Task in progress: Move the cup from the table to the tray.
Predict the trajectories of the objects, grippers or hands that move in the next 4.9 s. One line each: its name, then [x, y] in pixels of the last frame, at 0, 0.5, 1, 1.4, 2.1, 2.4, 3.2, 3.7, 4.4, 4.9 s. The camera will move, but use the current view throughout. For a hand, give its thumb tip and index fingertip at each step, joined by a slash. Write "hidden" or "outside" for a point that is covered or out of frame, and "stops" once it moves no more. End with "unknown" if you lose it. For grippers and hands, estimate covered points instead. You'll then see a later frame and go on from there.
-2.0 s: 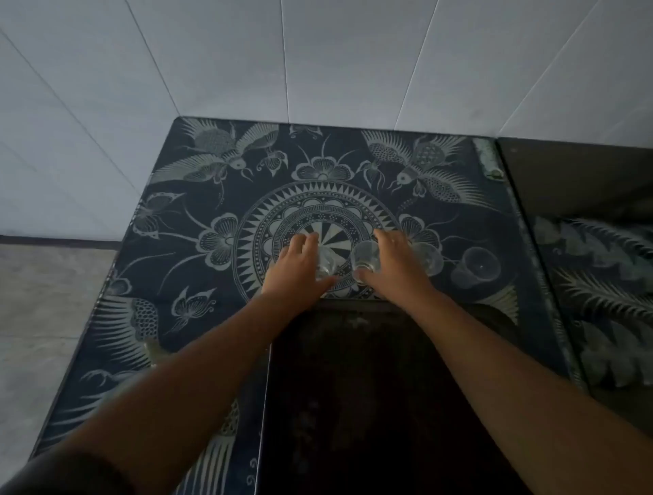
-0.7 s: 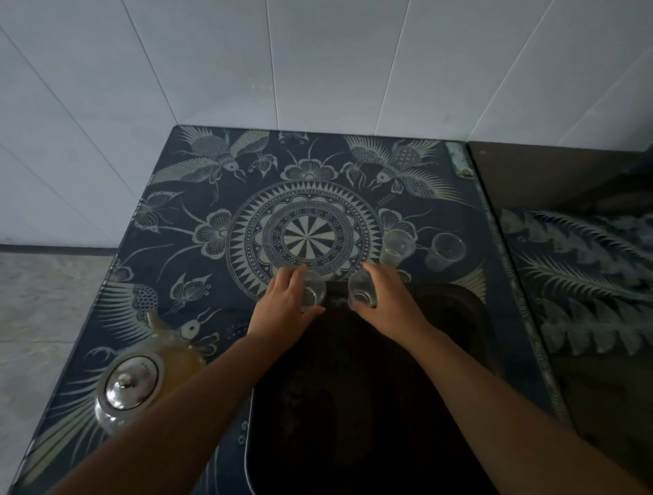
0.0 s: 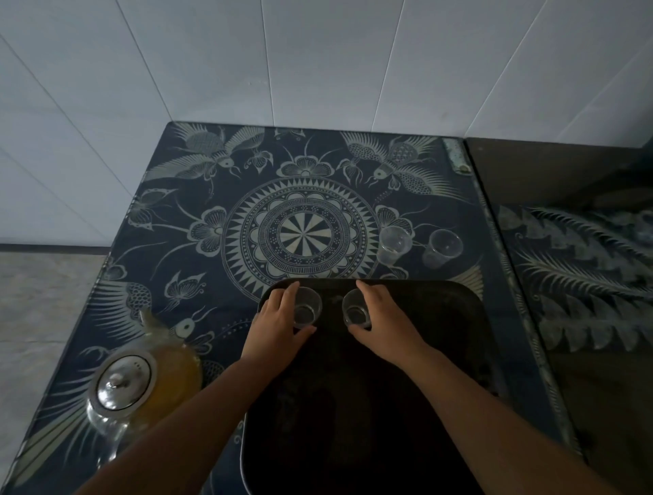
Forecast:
clear plastic cup: [393, 245] [393, 245] [393, 245] [393, 245] [393, 245] [395, 243] [393, 241] [411, 249] [412, 287] [413, 303]
clear plastic cup: [442, 248] [442, 248] [442, 248] [442, 248] [442, 248] [442, 246] [439, 245] [450, 252] [458, 291] [459, 304]
left hand: [314, 328]/[294, 281] [319, 322]/[290, 279] [325, 299]/[300, 259] [383, 279]/[359, 244] [418, 265]/[394, 229] [413, 260]/[387, 219] [410, 253]/[391, 224] [427, 264]/[404, 227] [431, 303]/[403, 261] [433, 318]/[406, 276]
right hand: [349, 324]/[361, 275] [343, 328]/[359, 274] [370, 307]/[385, 264] [427, 284]/[431, 250] [459, 257]/[471, 220] [445, 255]/[459, 219] [435, 252]/[446, 222] [446, 263]/[459, 227] [455, 305]/[466, 259] [454, 317]/[463, 274]

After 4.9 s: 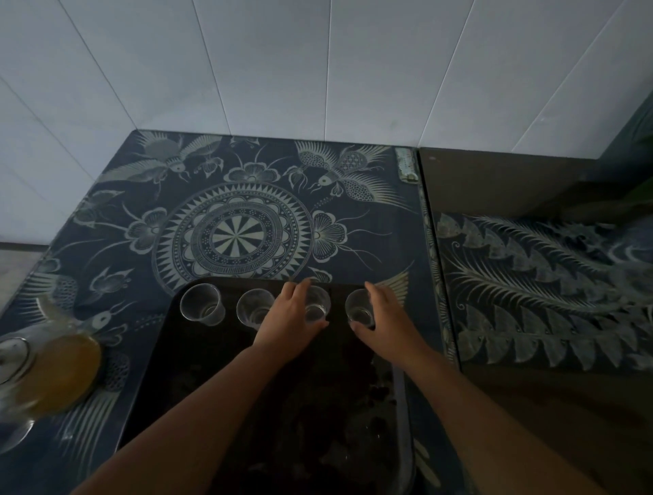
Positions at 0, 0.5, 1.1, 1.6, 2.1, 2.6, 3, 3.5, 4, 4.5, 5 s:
clear plastic cup: [203, 305] [203, 305] [203, 305] [203, 305] [204, 302] [207, 304] [211, 313] [214, 325] [217, 332] stops
clear plastic cup: [256, 309] [256, 309] [256, 309] [256, 309] [254, 308] [260, 317] [250, 341] [227, 383] [201, 416] [192, 423] [193, 424]
left hand: [328, 319]/[309, 277] [329, 325]/[311, 278] [305, 319]/[291, 274] [211, 301]/[212, 277] [209, 320]/[208, 273] [207, 319]/[205, 280] [211, 329]/[210, 288] [214, 341]/[216, 299] [215, 350]/[220, 304] stops
right hand: [350, 320]/[368, 277] [350, 328]/[368, 278] [343, 315]/[365, 272] [253, 327]/[268, 280] [228, 322]/[246, 276] [238, 326]/[248, 289] [229, 355]/[236, 311] [201, 401]/[212, 350] [171, 436]/[183, 380] [157, 449]/[171, 386] [153, 446]/[172, 381]

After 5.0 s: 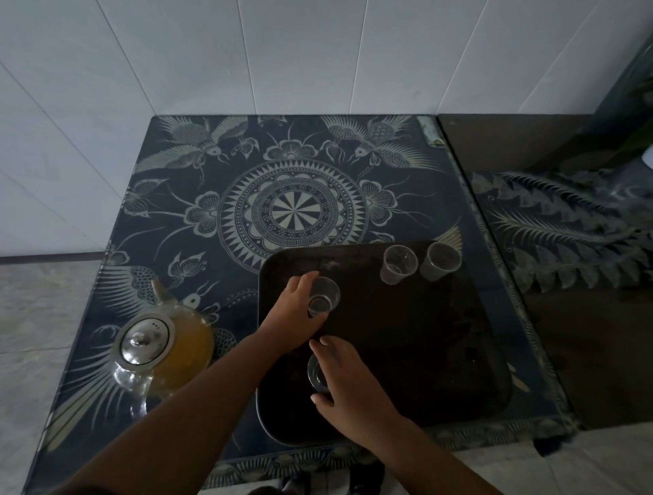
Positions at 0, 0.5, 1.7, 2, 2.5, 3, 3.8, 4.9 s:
clear plastic cup: [398, 264] [398, 264] [398, 264] [400, 262] [395, 264] [399, 272] [406, 285] [408, 292]
clear plastic cup: [440, 261] [440, 261] [440, 261] [441, 258] [434, 260] [436, 272] [432, 317] [420, 352]
left hand: [327, 312]/[315, 269] [327, 317]/[310, 265] [416, 285]/[394, 247] [420, 279]/[397, 237] [411, 276]/[392, 244] [413, 285]/[394, 249] [417, 300]/[400, 261] [418, 307]/[402, 265]
right hand: [308, 391]/[310, 336] [311, 373]/[317, 324] [450, 284]/[448, 259] [446, 276]/[450, 239] [437, 270]/[441, 239] [441, 281]/[443, 249] [435, 329]/[437, 292] [420, 369]/[423, 324]

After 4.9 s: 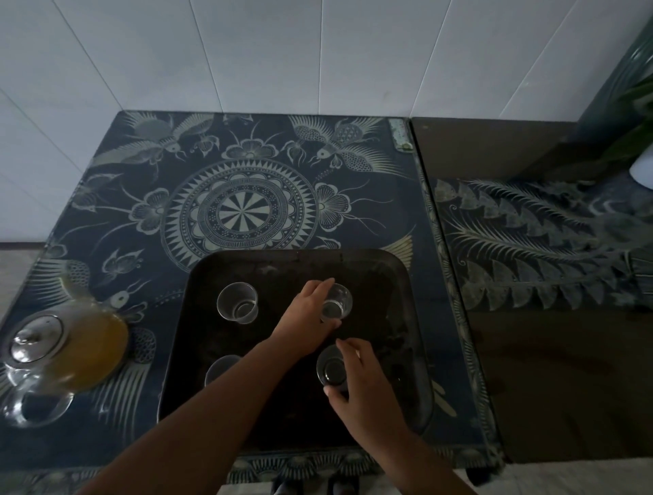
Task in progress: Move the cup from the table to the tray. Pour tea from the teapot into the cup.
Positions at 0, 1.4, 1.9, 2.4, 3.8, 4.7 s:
left hand: [339, 319]/[330, 273] [320, 326]/[300, 275] [289, 319]/[279, 279] [256, 342]/[260, 301] [84, 418]/[79, 399] outside
right hand: [324, 386]/[334, 338] [321, 373]/[329, 328] [321, 340]/[331, 307] [295, 353]/[313, 313] [142, 390]/[151, 340] [22, 449]/[60, 383]

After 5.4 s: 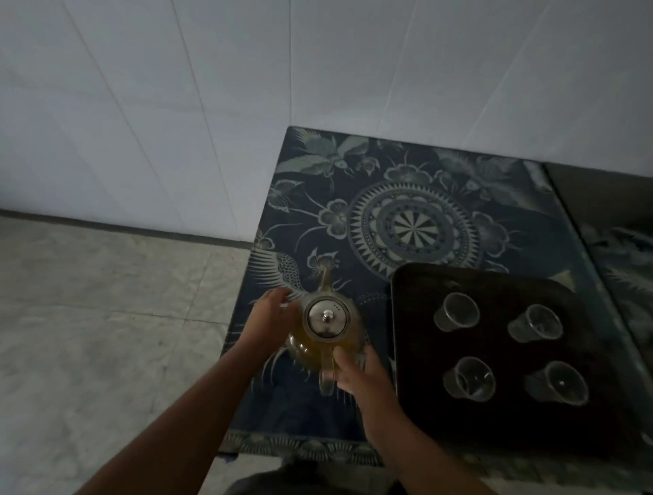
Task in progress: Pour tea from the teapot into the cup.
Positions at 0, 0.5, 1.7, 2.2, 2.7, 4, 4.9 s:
glass teapot with metal lid: [324, 332] [324, 332] [321, 331] [320, 335] [319, 336] [410, 327] [616, 483]
left hand: [295, 299]/[291, 293] [313, 285]/[309, 282] [316, 284]/[319, 292] [301, 295]/[303, 303] [296, 298]/[304, 304] [397, 273]/[401, 277] [597, 416]/[592, 425]
right hand: [327, 345]/[350, 340] [330, 326]/[328, 346] [326, 322]/[358, 319] [326, 336]/[353, 317] [328, 337]/[346, 315] [435, 330]/[456, 300] outside

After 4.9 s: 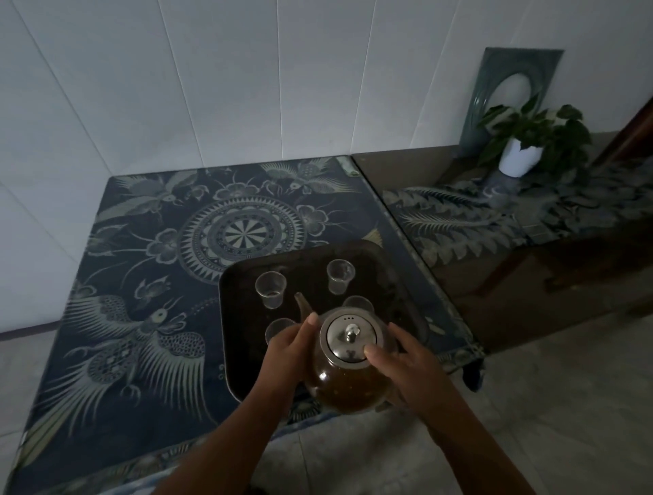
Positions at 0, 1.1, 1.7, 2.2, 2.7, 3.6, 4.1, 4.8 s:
glass teapot with metal lid: [349, 360] [325, 384] [321, 382] [323, 380] [329, 375] stops
left hand: [314, 315]/[329, 326] [307, 346]/[319, 365] [303, 347]/[322, 363] [303, 340]/[324, 359] stops
right hand: [362, 343]/[378, 317] [322, 354]/[338, 351] [311, 340]/[346, 345] [317, 335]/[346, 344] [324, 330]/[345, 342] [318, 325]/[353, 329] [313, 325]/[347, 338] [317, 328]/[353, 338]

